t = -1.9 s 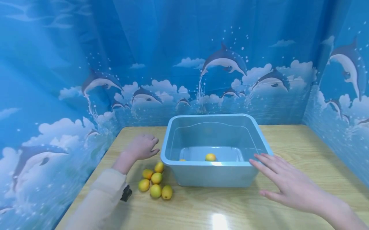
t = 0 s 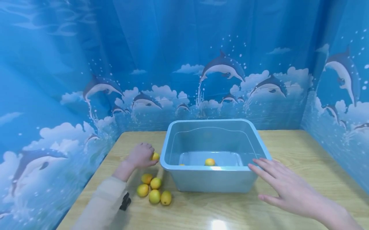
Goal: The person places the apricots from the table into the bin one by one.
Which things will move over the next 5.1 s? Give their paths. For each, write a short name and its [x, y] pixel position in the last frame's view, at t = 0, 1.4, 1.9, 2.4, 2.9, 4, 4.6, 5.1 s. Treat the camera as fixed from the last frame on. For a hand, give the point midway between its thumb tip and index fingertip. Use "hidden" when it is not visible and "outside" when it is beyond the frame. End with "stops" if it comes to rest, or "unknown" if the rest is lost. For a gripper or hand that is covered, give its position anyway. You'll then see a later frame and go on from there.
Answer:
yellow apricot: [155, 157] [167, 118] [179, 111] [186, 114] [194, 130] hidden hidden hidden
left hand: [154, 159] [165, 121] [177, 114] [185, 116] [191, 116] [162, 123] [151, 136] [150, 151]

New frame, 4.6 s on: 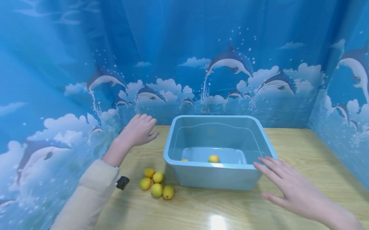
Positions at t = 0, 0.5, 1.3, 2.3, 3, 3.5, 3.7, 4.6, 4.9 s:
greenish-yellow apricot: [158, 177] [158, 177] [158, 177] [160, 172] [160, 159] [154, 145] [153, 138] [164, 114] [171, 109]
left hand: [155, 131] [154, 146] [158, 170] [159, 174] [159, 162] [153, 148] [152, 141] [162, 116] [169, 111]

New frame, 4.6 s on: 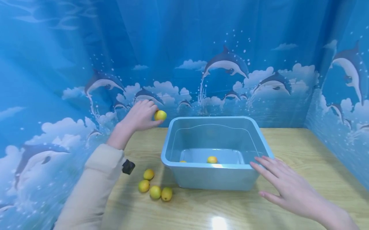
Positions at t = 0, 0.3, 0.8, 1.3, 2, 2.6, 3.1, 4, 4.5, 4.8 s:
greenish-yellow apricot: [160, 116] [168, 110] [181, 108] [194, 109] [203, 112] [183, 158] stops
left hand: [159, 118] [166, 113] [179, 111] [192, 111] [202, 112] [193, 112] [179, 120] [154, 137] [153, 156] [151, 163]

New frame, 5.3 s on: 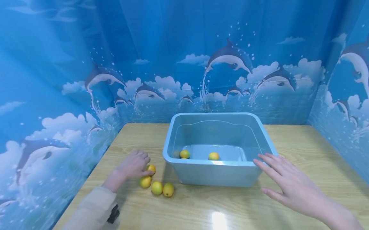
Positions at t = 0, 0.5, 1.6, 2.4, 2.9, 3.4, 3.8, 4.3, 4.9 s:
orange-yellow apricot: [150, 169] [150, 169] [151, 159] [151, 141] [155, 127] [161, 115] [167, 109] [178, 104] [194, 106]
left hand: [150, 168] [149, 171] [152, 161] [152, 143] [156, 129] [162, 117] [167, 110] [179, 106] [193, 108]

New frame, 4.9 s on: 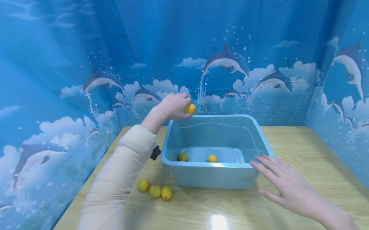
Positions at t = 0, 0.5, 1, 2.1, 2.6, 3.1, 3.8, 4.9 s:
orange-yellow apricot: [190, 109] [198, 139] [196, 151] stops
oval yellow apricot: [167, 193] [167, 193] [167, 193] [167, 193] [167, 193] [167, 193] [165, 192] [162, 179]
left hand: [190, 111] [192, 111] [182, 114] [165, 150] [164, 177] [165, 187] [165, 193] [163, 180]

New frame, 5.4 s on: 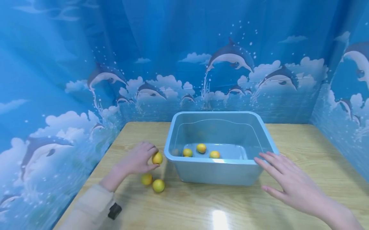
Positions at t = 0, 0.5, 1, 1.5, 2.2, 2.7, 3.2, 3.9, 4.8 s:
oval yellow apricot: [157, 158] [155, 143] [156, 129] [159, 118] [175, 108] [190, 105] [201, 108] [231, 145] [231, 145]
left hand: [158, 160] [156, 146] [156, 131] [160, 120] [175, 110] [190, 108] [201, 111] [198, 106] [177, 122]

